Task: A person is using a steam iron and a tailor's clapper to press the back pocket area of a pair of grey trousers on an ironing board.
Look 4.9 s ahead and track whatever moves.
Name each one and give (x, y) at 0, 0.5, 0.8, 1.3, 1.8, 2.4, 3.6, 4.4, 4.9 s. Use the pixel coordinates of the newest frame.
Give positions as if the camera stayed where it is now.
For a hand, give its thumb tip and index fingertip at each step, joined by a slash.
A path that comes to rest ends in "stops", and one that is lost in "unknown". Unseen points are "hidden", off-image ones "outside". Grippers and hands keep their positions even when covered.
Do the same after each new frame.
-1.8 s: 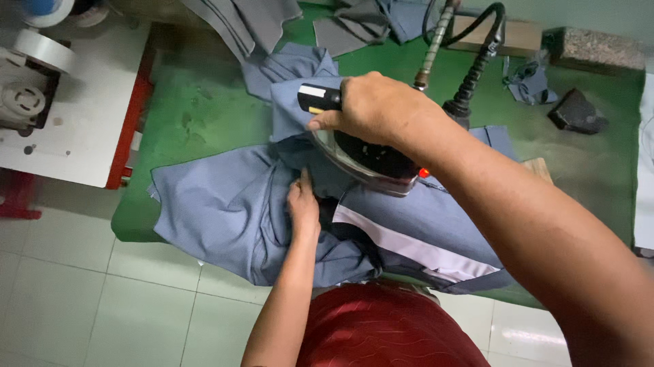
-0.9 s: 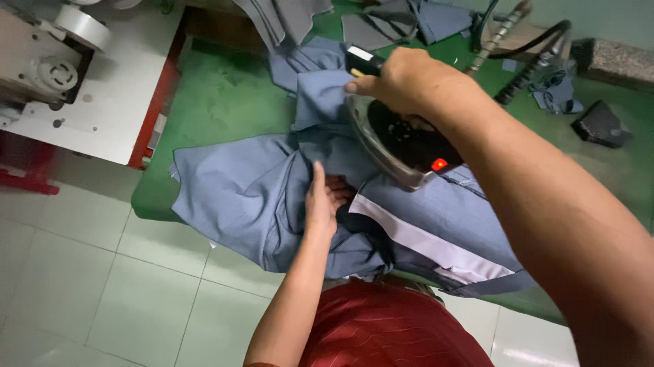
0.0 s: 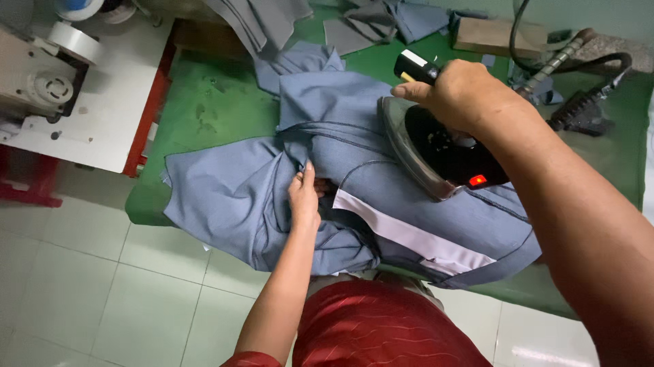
black steam iron: (450, 146) (454, 203) (418, 176) (382, 150) (376, 138) (422, 163) (474, 179) (416, 166) (346, 138)
left hand: (308, 169)/(316, 182) (309, 173)/(316, 188) (306, 175)/(312, 190) (310, 173)/(315, 185) (310, 179)/(314, 193) (314, 181)/(296, 177) (363, 97)/(349, 75) (293, 129)/(273, 104) (338, 245)/(333, 228)
right hand: (391, 95)/(445, 110) (410, 166)/(461, 173) (368, 145)/(418, 149) (322, 126)/(363, 123) (310, 110)/(347, 109) (364, 124)/(408, 128) (428, 132)/(473, 146) (356, 142)/(407, 137) (283, 128)/(322, 114)

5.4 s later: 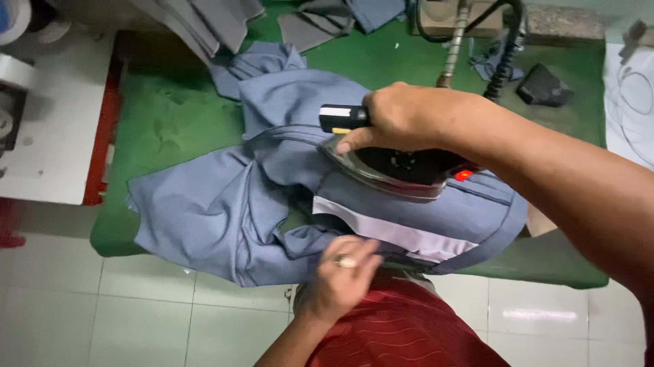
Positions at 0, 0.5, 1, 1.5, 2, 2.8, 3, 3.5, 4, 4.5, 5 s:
black steam iron: (404, 163) (468, 198) (510, 216) (513, 188) (504, 177) (512, 181) (515, 182) (535, 194) (486, 224) (473, 186) (454, 150)
blue-grey trousers: (307, 175) (307, 175) (316, 175) (318, 177) (318, 177) (318, 177) (318, 177) (318, 177) (326, 185) (329, 187) (308, 182)
left hand: (384, 263)/(379, 248) (482, 334)/(480, 312) (522, 148)/(464, 159) (477, 86)/(451, 88) (311, 150)/(285, 124) (432, 246)/(432, 219) (431, 242)/(433, 215) (384, 201)/(374, 168) (489, 153)/(484, 155) (513, 113)/(470, 144) (383, 195)/(388, 187)
right hand: (333, 156)/(386, 139) (428, 190)/(471, 181) (483, 215)/(521, 206) (475, 153)/(510, 161) (466, 121)/(502, 136) (484, 125)/(517, 140) (490, 125)/(517, 138) (511, 148)/(538, 153) (463, 207)/(502, 210) (443, 183)/(491, 191) (412, 151)/(456, 145)

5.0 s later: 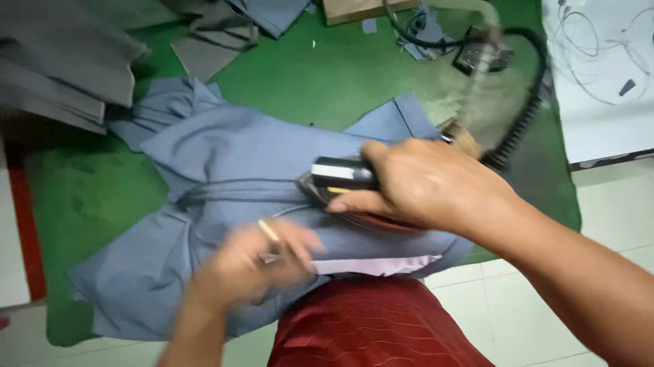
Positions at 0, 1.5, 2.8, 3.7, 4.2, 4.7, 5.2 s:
black steam iron: (383, 196) (392, 202) (454, 228) (507, 229) (491, 225) (458, 203) (434, 204)
wooden tailor's clapper: (465, 143) hidden (287, 196) (363, 186) (333, 183) (287, 192) (266, 192)
left hand: (317, 268)/(321, 255) (584, 357)/(588, 337) (323, 233)/(345, 194) (390, 231)/(419, 192) (350, 214)/(361, 170) (305, 228)/(319, 188) (292, 224)/(302, 183)
right hand: (335, 213)/(386, 185) (329, 212)/(361, 165) (414, 192)/(460, 192) (483, 218)/(528, 229) (479, 278)/(504, 242) (406, 241)/(450, 216) (400, 200)/(405, 188)

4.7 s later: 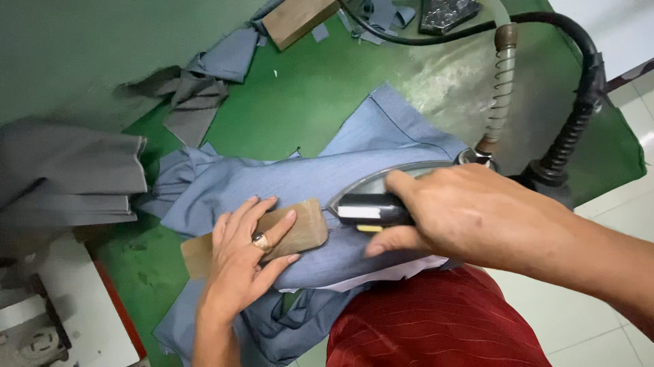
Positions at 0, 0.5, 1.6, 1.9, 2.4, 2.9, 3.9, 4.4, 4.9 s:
black steam iron: (419, 202) (390, 213) (397, 210) (422, 200) (456, 198) (505, 215) (454, 237) (424, 220) (355, 220)
wooden tailor's clapper: (255, 240) (242, 242) (244, 243) (244, 244) (305, 232) (314, 218) (275, 230) (275, 230) (233, 232)
blue-grey trousers: (286, 250) (286, 250) (286, 250) (286, 250) (286, 250) (286, 250) (298, 238) (298, 241) (287, 243)
left hand: (296, 260)/(295, 220) (284, 258)/(280, 219) (283, 257)/(276, 218) (284, 257)/(276, 219) (349, 257)/(358, 214) (359, 238)/(365, 192) (409, 179)/(432, 161) (398, 151)/(389, 148) (264, 241)/(229, 202)
right hand: (372, 259)/(418, 216) (349, 223)/(364, 202) (345, 187)/(380, 180) (371, 165)/(405, 157) (414, 157)/(450, 159) (481, 180)/(513, 194) (430, 294)/(472, 262) (381, 273)/(435, 251) (309, 268)/(356, 238)

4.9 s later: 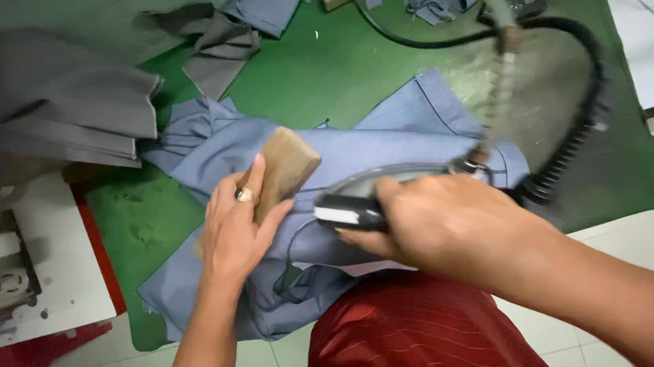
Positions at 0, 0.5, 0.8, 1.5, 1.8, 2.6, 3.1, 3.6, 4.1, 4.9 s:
black steam iron: (404, 204) (439, 210) (501, 211) (569, 217) (580, 214) (525, 215) (480, 193) (522, 195) (563, 200) (461, 229)
wooden tailor's clapper: (262, 196) (261, 186) (263, 187) (373, 205) (390, 190) (299, 210) (297, 207) (297, 207) (296, 209) (291, 212)
left hand: (287, 211)/(258, 163) (274, 197)/(251, 154) (286, 205)/(251, 152) (399, 237)/(415, 186) (412, 220)/(425, 165) (325, 215)/(298, 168) (327, 220)/(300, 170) stops
right hand: (348, 246)/(397, 222) (388, 210)/(439, 197) (467, 185)/(512, 190) (532, 164)/(569, 176) (541, 159)/(570, 176) (483, 227)/(544, 212) (434, 163)/(488, 169) (490, 162)/(541, 168) (550, 148)/(598, 171) (421, 252)/(484, 235)

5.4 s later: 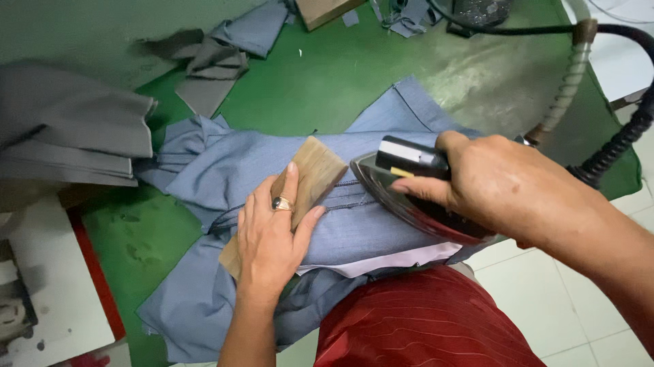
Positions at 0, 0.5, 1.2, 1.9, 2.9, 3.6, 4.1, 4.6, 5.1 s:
black steam iron: (437, 199) (475, 174) (548, 174) (557, 175) (534, 171) (536, 85) (502, 58) (513, 64) (513, 64)
wooden tailor's clapper: (285, 206) (305, 202) (385, 185) (330, 192) (356, 195) (431, 180) (430, 175) (436, 143) (425, 166)
left hand: (321, 216)/(292, 171) (340, 231)/(333, 175) (414, 222)/(432, 171) (357, 207)/(341, 156) (386, 229)/(391, 173) (472, 207)/(479, 159) (470, 211)/(482, 152) (311, 199)/(278, 172) (293, 203)/(262, 181)
right hand: (401, 190)/(456, 179) (429, 137)/(485, 141) (528, 133)/(560, 140) (533, 171)/(575, 164) (502, 134)/(543, 131) (540, 41)/(537, 55) (512, 15)/(523, 15) (433, 187)/(413, 146) (429, 201)/(413, 164)

